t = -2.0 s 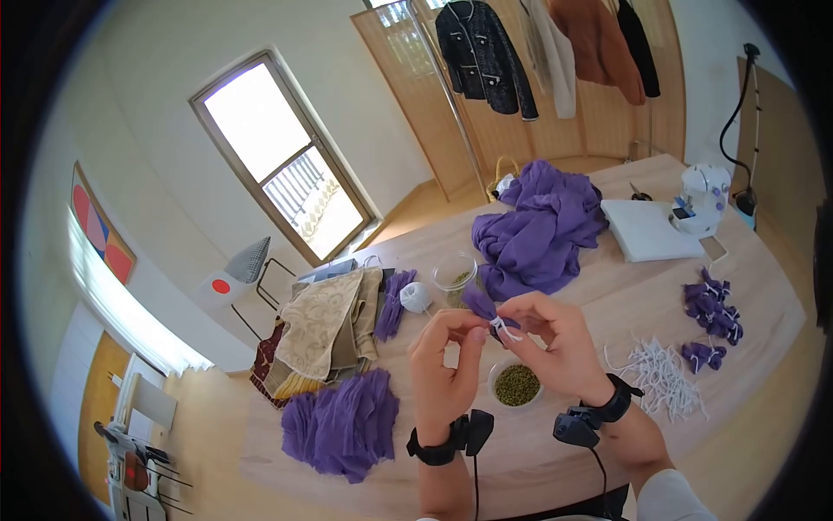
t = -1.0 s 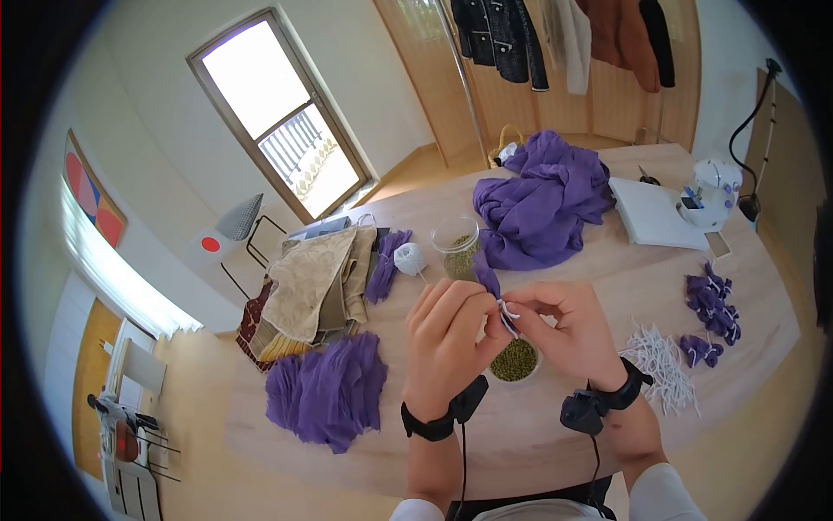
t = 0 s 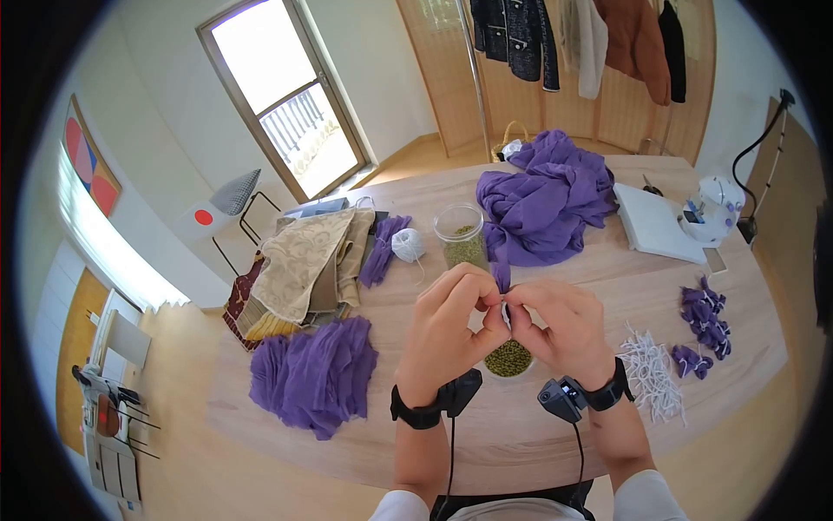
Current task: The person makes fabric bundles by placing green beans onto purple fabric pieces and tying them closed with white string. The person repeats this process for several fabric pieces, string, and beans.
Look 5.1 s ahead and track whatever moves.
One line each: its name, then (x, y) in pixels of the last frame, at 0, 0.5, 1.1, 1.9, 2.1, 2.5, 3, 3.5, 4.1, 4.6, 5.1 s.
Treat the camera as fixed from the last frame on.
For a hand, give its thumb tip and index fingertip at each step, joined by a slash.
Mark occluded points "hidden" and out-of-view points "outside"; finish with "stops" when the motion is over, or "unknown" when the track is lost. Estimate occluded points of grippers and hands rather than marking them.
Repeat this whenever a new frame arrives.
purple fabric piece: (502, 289) (508, 298) (502, 290) (509, 288) (512, 288) (515, 282) (516, 281) (518, 279) (524, 273) (507, 280) (517, 286)
short white string: (505, 310) (507, 298) (504, 307) (510, 311) (511, 308) (515, 296) (514, 290) (518, 292) (523, 281) (514, 291) (499, 286)
left hand: (491, 312)/(487, 304) (494, 306)/(485, 300) (493, 309)/(488, 300) (500, 313)/(493, 303) (504, 316)/(495, 303) (507, 305)/(500, 295) (504, 296)/(493, 293) (504, 290)/(492, 274) (503, 276)/(508, 272) (491, 268)/(495, 267) (486, 282)/(487, 276)
right hand: (513, 311)/(513, 295) (532, 284)/(532, 267) (512, 308)/(513, 291) (515, 312)/(518, 297) (515, 310)/(523, 296) (520, 297)/(526, 286) (521, 295)/(525, 285) (526, 282)/(526, 280) (536, 274)/(536, 276) (521, 293)/(528, 280) (513, 292)/(512, 279)

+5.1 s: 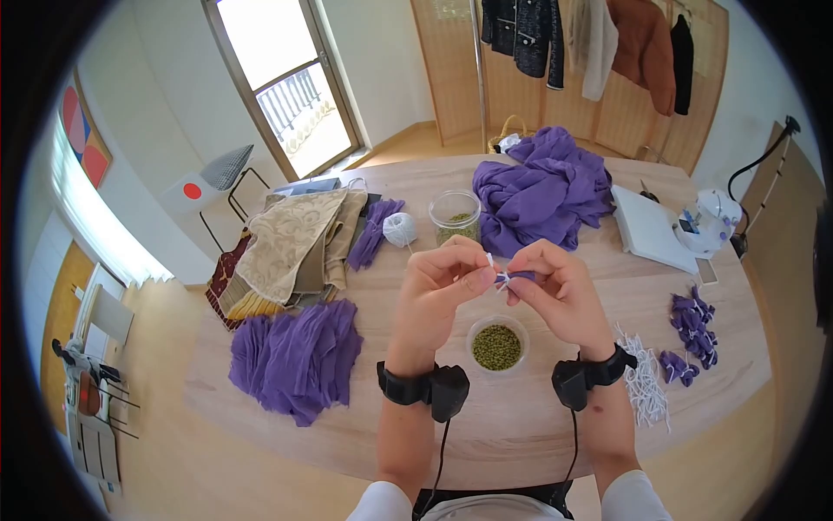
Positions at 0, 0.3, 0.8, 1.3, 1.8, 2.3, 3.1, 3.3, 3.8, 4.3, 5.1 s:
purple fabric piece: (517, 277) (530, 261) (542, 249) (579, 243) (753, 288) (663, 292) (516, 291) (518, 298) (513, 322) (501, 321) (509, 303)
short white string: (500, 276) (501, 256) (367, 235) (377, 282) (619, 354) hidden hidden hidden hidden hidden hidden
left hand: (487, 271)/(488, 265) (481, 256)/(481, 250) (373, 242)/(379, 232) (379, 270)/(384, 272) (615, 358)/(615, 355) (599, 317)/(591, 300) (495, 290)/(496, 282) (483, 302)/(484, 295) (484, 340)/(483, 315) (500, 324)/(497, 308) (496, 311)/(493, 301)
right hand: (512, 284)/(512, 270) (521, 265)/(514, 248) (545, 243)/(539, 230) (588, 230)/(583, 217) (757, 302)/(753, 278) (666, 303)/(662, 289) (521, 278)/(519, 271) (535, 268)/(535, 264) (525, 305)/(526, 301) (517, 309)/(511, 299) (513, 303)/(509, 297)

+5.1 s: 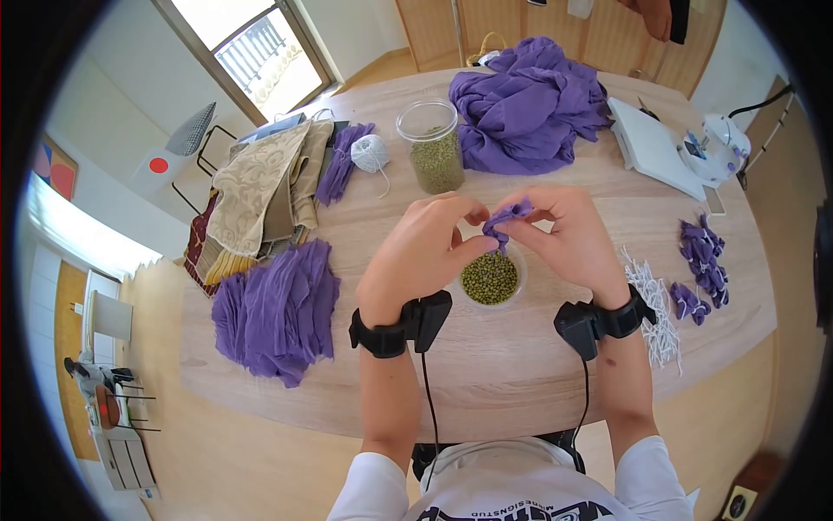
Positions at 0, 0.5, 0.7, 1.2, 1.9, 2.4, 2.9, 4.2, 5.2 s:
purple fabric piece: (500, 224) (497, 229) (492, 212) (487, 213) (489, 204) (495, 200) (496, 188) (272, 290) hidden
left hand: (484, 234)/(479, 223) (479, 232)/(478, 225) (477, 227)/(474, 222) (483, 230)/(481, 222) (473, 208)/(471, 202) (478, 194)/(474, 183) (472, 169)/(491, 165) (254, 264)/(246, 262) (218, 221)/(286, 258)
right hand: (504, 224)/(499, 217) (508, 209)/(518, 203) (509, 205)/(515, 191) (494, 224)/(494, 212) (505, 196)/(499, 187) (510, 199)/(503, 186) (515, 185)/(509, 177) (577, 246)/(582, 226) (724, 283)/(722, 278)

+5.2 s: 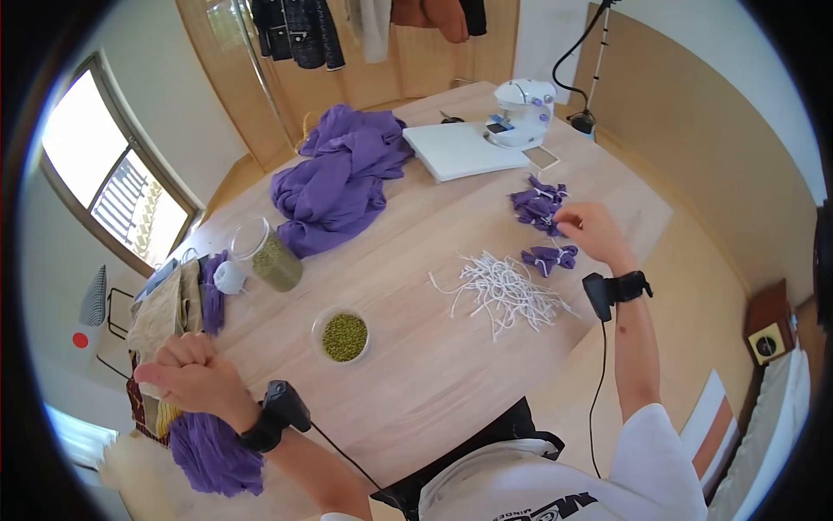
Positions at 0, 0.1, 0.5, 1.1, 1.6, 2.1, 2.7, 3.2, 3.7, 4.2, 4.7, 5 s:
purple fabric piece: (561, 257) (559, 257) (552, 245) (513, 210) (310, 258) (301, 257) (302, 254) (311, 264) (357, 270) (406, 334) (505, 330) (483, 333)
short white string: (560, 254) (559, 255) (555, 241) (512, 214) (308, 272) (296, 271) (300, 266) (308, 282) (344, 275) (397, 336) (499, 328) (475, 333)
left hand: (133, 366)/(181, 380) (133, 367)/(182, 381) (144, 356)/(188, 379) (220, 295)/(236, 321) (307, 280)/(295, 266) (284, 281)/(280, 263) (293, 282)/(282, 265) (304, 286)/(292, 271) (291, 354)/(276, 337) (408, 484)/(391, 480) (448, 498)/(448, 478) (447, 480)/(446, 477)
right hand: (563, 222)/(560, 219) (557, 240)/(555, 234) (560, 243)/(559, 239) (515, 203)/(522, 206) (306, 254)/(314, 253) (291, 260)/(294, 249) (298, 261)/(290, 246) (297, 260)/(293, 251) (350, 264)/(350, 259) (404, 333)/(403, 329) (513, 330)/(501, 319) (490, 335)/(475, 321)

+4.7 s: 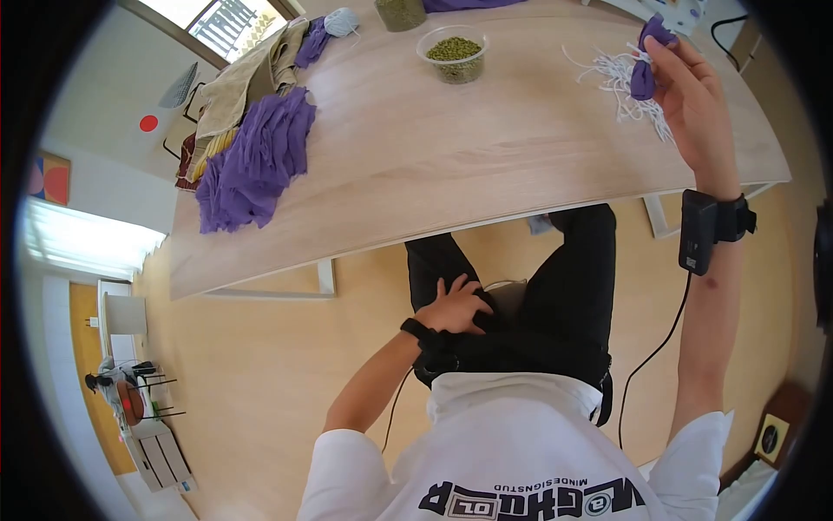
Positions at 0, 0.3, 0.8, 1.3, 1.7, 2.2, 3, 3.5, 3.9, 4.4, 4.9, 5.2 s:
purple fabric piece: (647, 59) (626, 32) (577, 15) outside outside (554, 6) outside outside outside outside outside outside
short white string: (640, 56) (617, 33) (569, 16) outside outside (546, 7) outside outside outside outside outside outside
left hand: (476, 335)/(487, 311) (486, 312)/(487, 307) (509, 294)/(506, 286) (380, 143)/(385, 137) (370, 33)/(382, 45) (390, 62)/(409, 80) (402, 115)/(411, 117) (427, 29)/(426, 30) (417, 16)/(418, 14) outside outside outside
right hand: (658, 49)/(645, 40) (635, 24)/(619, 13) (586, 4)/outside outside outside outside outside outside outside outside stops

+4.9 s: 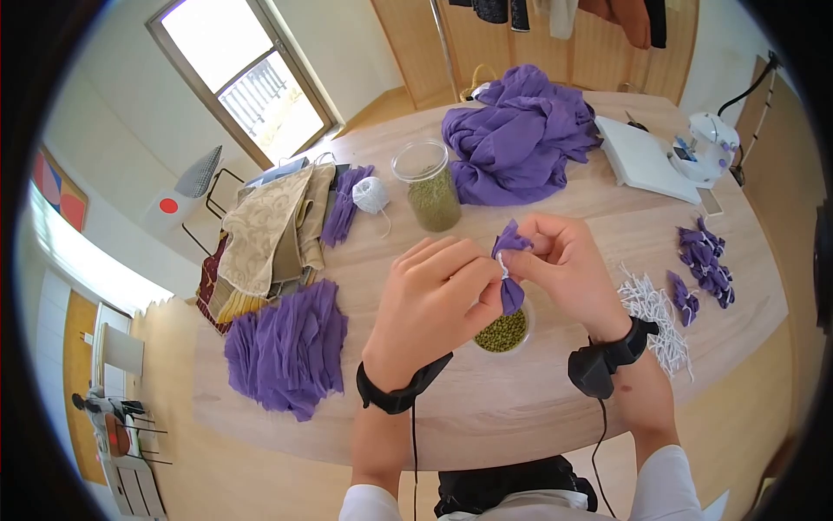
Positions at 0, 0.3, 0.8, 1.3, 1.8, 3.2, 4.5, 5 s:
purple fabric piece: (509, 270) (504, 267) (511, 258) (517, 250) (514, 229) (507, 249) (569, 253) (777, 303)
short white string: (502, 268) (500, 271) (493, 269) (505, 251) (507, 235) (494, 255) (478, 267) (666, 307)
left hand: (490, 281)/(490, 278) (472, 286)/(471, 279) (473, 275)/(462, 273) (475, 268)/(454, 261) (483, 257)/(476, 253) (459, 265)/(460, 259) (470, 281)/(461, 279) (666, 314)/(661, 297)
right hand: (502, 258)/(505, 255) (505, 259)/(508, 255) (519, 260)/(518, 246) (538, 248)/(543, 228) (529, 234)/(535, 221) (525, 246)/(525, 235) (579, 257)/(587, 250) (781, 303)/(786, 297)

